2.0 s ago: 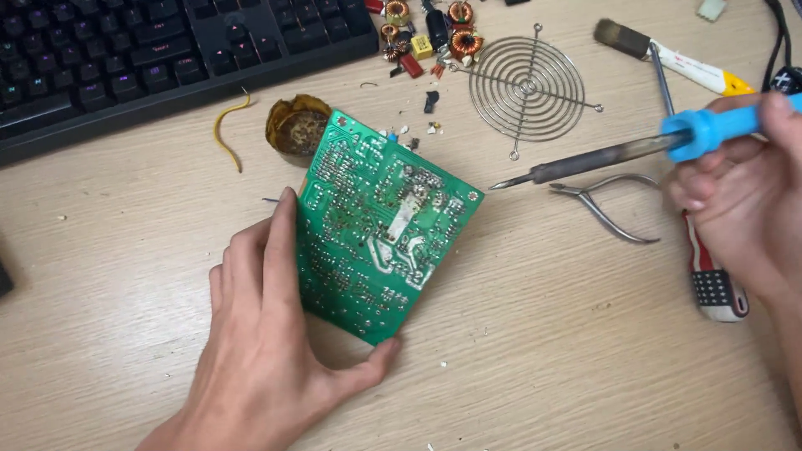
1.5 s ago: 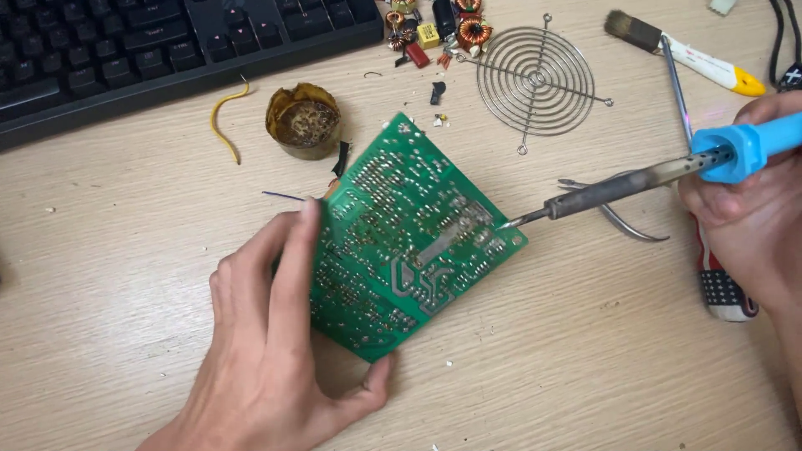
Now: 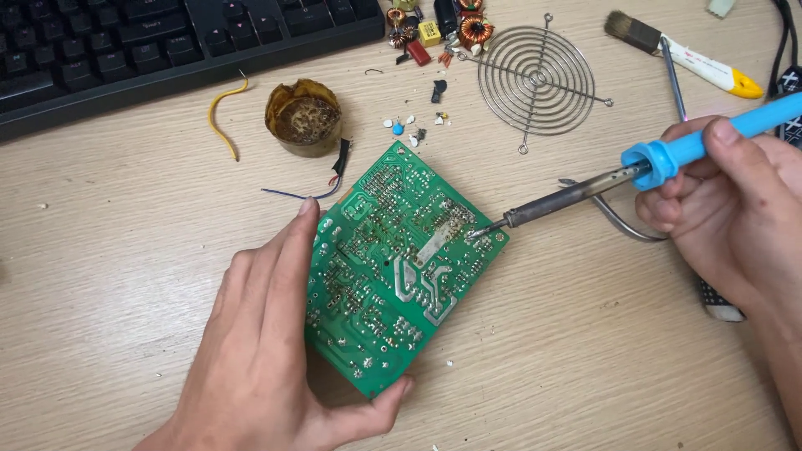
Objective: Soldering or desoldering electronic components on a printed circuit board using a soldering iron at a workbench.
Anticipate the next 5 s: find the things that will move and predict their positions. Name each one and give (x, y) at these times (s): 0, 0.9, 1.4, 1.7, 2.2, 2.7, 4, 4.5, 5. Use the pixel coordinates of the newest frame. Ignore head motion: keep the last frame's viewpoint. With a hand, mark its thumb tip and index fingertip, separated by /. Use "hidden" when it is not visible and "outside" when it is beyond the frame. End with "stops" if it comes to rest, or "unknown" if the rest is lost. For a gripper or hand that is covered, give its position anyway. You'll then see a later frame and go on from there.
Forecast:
blue-handled soldering iron: (637, 170) (642, 163) (614, 154) (619, 147) (623, 145) (623, 144) (633, 150) (647, 153) (636, 156)
left hand: (405, 387)/(306, 210) (404, 383)/(312, 212) (402, 372)/(308, 201) (404, 365)/(309, 195) (405, 368)/(310, 192) (406, 368)/(310, 190) (403, 368)/(313, 192) stops
right hand: (711, 126)/(666, 149) (695, 143)/(680, 150) (663, 132)/(656, 145) (674, 126)/(667, 147) (674, 122)/(663, 146) (673, 123)/(669, 138) (691, 121)/(683, 156) (703, 126)/(695, 160) (720, 139)/(692, 122)

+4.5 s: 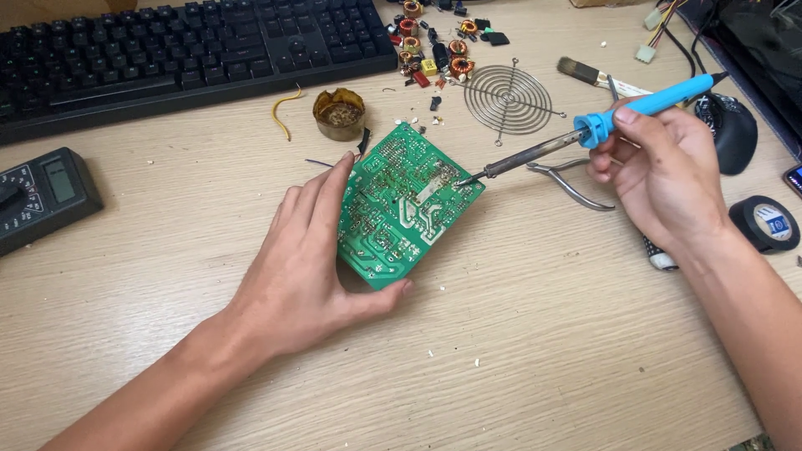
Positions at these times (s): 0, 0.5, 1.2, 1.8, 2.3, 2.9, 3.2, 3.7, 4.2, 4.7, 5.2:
right hand: (614, 111)/(613, 135) (627, 120)/(608, 111) (624, 116)/(606, 123) (629, 115)/(615, 122) (627, 112)/(615, 122) (622, 111)/(609, 127) stops

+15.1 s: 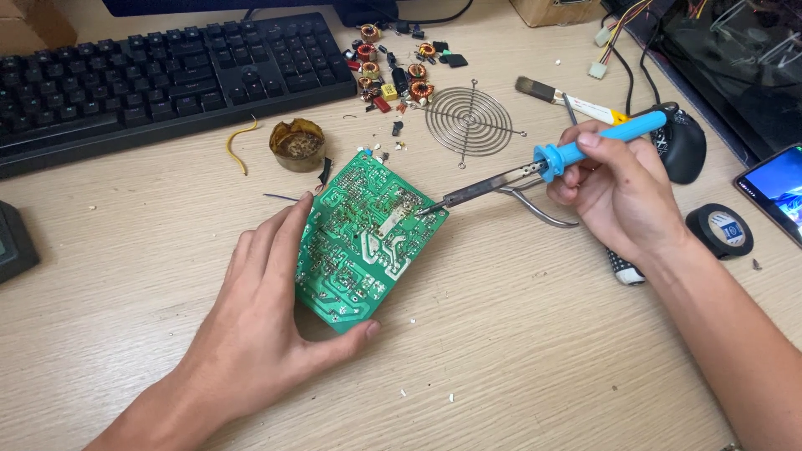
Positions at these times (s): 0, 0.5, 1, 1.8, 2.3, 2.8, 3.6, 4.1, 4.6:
right hand: (577, 136)/(567, 147) (561, 168)/(558, 146) (554, 171)/(565, 137) (556, 163)/(570, 134) (559, 161)/(575, 131) (563, 157)/(576, 131) (565, 153)/(576, 130) (564, 155)/(575, 129) (560, 157)/(571, 132)

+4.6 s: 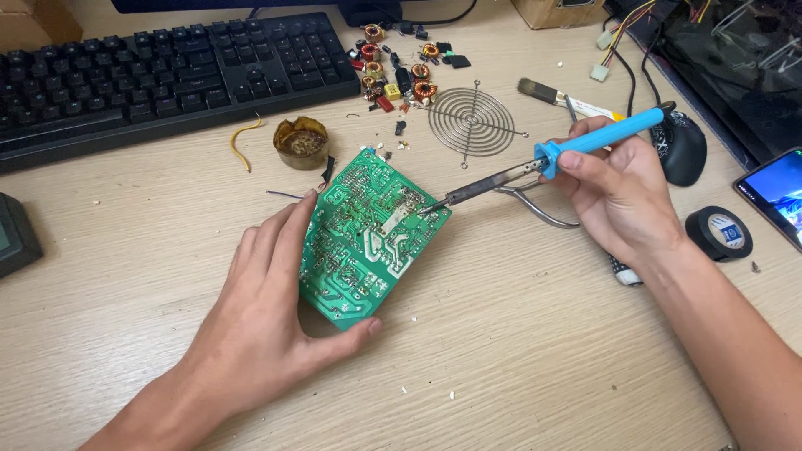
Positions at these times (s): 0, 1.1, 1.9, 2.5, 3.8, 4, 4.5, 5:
right hand: (562, 158)/(573, 133) (560, 158)/(571, 134) (560, 159)/(575, 134) (560, 158)/(574, 133) (567, 166)/(573, 125) (567, 154)/(567, 127) (558, 150)/(557, 151) (564, 147)/(564, 154)

